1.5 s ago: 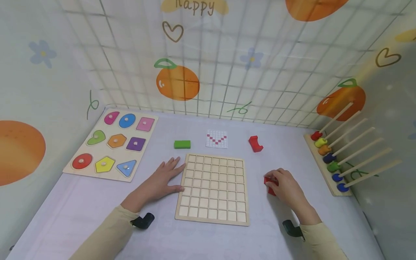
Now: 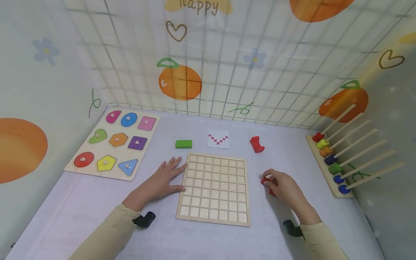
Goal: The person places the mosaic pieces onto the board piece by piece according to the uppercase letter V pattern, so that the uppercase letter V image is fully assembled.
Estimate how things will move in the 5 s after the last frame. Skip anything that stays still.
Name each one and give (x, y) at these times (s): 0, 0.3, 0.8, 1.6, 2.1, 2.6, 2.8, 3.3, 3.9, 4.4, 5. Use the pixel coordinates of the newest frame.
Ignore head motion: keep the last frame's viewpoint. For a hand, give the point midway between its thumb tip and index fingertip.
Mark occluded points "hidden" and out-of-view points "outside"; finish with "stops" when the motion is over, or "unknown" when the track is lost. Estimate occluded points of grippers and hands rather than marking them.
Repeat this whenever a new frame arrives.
red square mosaic tile: (265, 181) (263, 180) (260, 179) (241, 185) (227, 191) (218, 199) (215, 202) stops
right hand: (261, 180) (261, 179) (259, 178) (241, 184) (226, 190) (216, 198) (214, 201) stops

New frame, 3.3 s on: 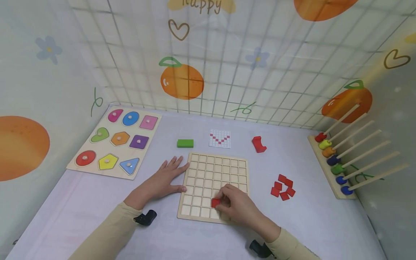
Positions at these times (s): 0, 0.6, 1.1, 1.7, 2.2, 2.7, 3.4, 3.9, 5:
red square mosaic tile: (275, 192) (275, 192) (275, 192) (275, 192) (275, 192) (275, 192) (275, 192) (275, 190) (260, 188)
right hand: (215, 204) (213, 205) (213, 205) (214, 203) (226, 198) (246, 190) (268, 188) (270, 191) (256, 188)

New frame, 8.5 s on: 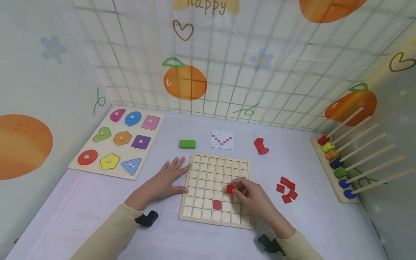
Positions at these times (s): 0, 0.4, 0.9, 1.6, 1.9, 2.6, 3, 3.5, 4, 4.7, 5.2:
red square mosaic tile: (231, 188) (218, 192) (212, 194) stops
right hand: (229, 189) (216, 191) (211, 193) (207, 194) (207, 195) (207, 195) (207, 194) (210, 194) (222, 193) (246, 187) (265, 184)

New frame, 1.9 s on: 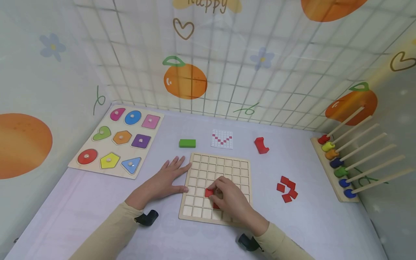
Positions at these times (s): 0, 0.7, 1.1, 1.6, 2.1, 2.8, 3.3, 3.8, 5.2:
right hand: (207, 194) (207, 194) (207, 193) (211, 194) (223, 192) (247, 187) (266, 184) (276, 187) (277, 188)

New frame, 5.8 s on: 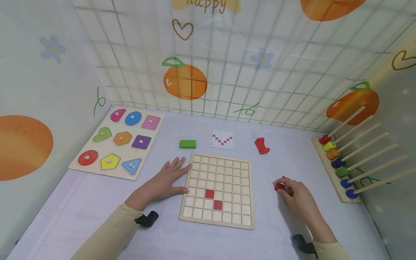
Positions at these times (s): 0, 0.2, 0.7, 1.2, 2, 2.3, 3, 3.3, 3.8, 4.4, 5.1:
red square mosaic tile: (279, 186) (278, 186) (274, 185) (265, 185) (250, 184) (246, 185) (228, 184) (222, 183) (211, 183) (204, 184) (201, 183)
right hand: (275, 188) (274, 187) (273, 185) (265, 184) (250, 184) (245, 185) (227, 184) (221, 183) (210, 183) (203, 184) (200, 183)

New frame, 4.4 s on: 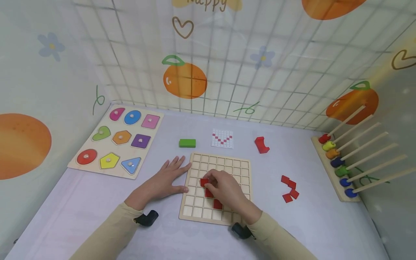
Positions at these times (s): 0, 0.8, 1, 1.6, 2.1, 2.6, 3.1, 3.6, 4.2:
right hand: (203, 183) (200, 182) (200, 182) (200, 183) (201, 182) (205, 184) (217, 186) (230, 188) (253, 186)

